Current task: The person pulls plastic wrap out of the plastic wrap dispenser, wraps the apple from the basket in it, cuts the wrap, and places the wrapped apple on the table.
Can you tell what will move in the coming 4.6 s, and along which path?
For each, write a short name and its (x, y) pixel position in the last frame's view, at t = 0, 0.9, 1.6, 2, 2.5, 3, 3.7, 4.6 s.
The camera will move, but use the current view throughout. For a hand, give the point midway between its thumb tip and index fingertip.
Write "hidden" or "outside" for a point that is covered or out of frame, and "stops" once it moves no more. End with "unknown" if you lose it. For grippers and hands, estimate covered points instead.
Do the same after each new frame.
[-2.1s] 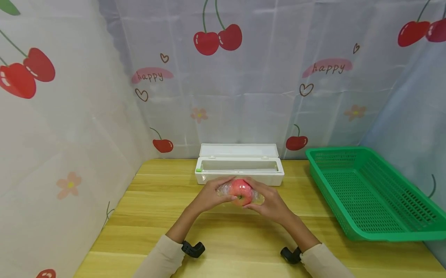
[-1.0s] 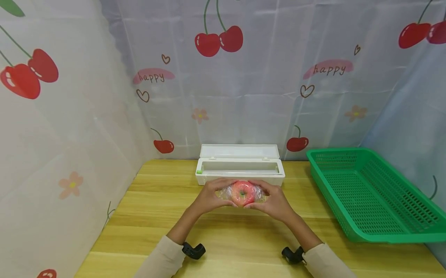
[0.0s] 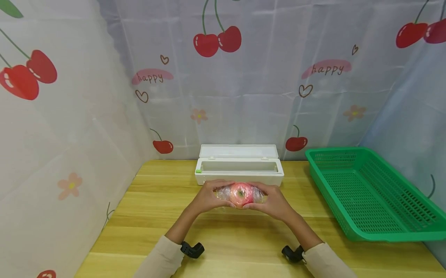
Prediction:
clear plastic wrap sheet: (240, 193) (240, 195) (241, 194) (241, 193) (239, 195) (236, 194) (237, 195) (221, 194)
left hand: (237, 195) (238, 197) (237, 197) (237, 195) (231, 186) (213, 172) (207, 168) (206, 169)
right hand: (246, 196) (247, 198) (249, 197) (249, 197) (249, 197) (249, 196) (250, 196) (245, 174)

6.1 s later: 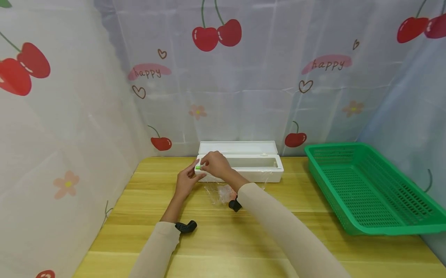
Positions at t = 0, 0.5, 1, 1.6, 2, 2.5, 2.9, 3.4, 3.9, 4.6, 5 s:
green cutter slider: (198, 167) (197, 168) (198, 167) (201, 166) (203, 166) (204, 167) (208, 168) (221, 167) (236, 167) (252, 167) (260, 167)
right hand: (202, 167) (201, 167) (202, 168) (210, 168) (212, 167) (214, 167) (216, 167) (229, 165) (245, 168) (260, 169) (265, 168)

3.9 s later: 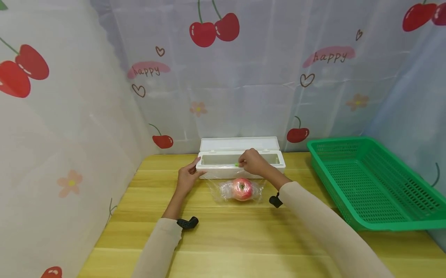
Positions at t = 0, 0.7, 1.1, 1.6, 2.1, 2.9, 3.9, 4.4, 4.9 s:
green cutter slider: (237, 164) (253, 164) (262, 164) (262, 164) (266, 163) (275, 164) (280, 163) stops
right hand: (246, 165) (261, 166) (267, 165) (267, 164) (270, 163) (279, 162) (285, 161) (286, 162) (289, 158)

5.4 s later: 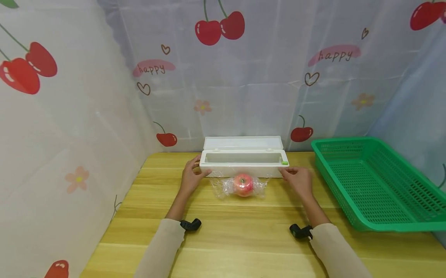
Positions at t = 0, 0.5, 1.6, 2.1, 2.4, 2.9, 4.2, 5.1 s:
red apple: (243, 185) (243, 185) (243, 185) (243, 185) (243, 185) (243, 185) (242, 178) (243, 170)
clear plastic wrap sheet: (240, 185) (241, 184) (241, 185) (240, 185) (241, 186) (241, 186) (241, 179) (242, 170)
left hand: (208, 163) (208, 173) (208, 184) (206, 178) (207, 170) (236, 174) (244, 179) (241, 168)
right hand: (284, 169) (279, 168) (281, 180) (282, 183) (286, 176) (259, 174) (244, 180) (249, 169)

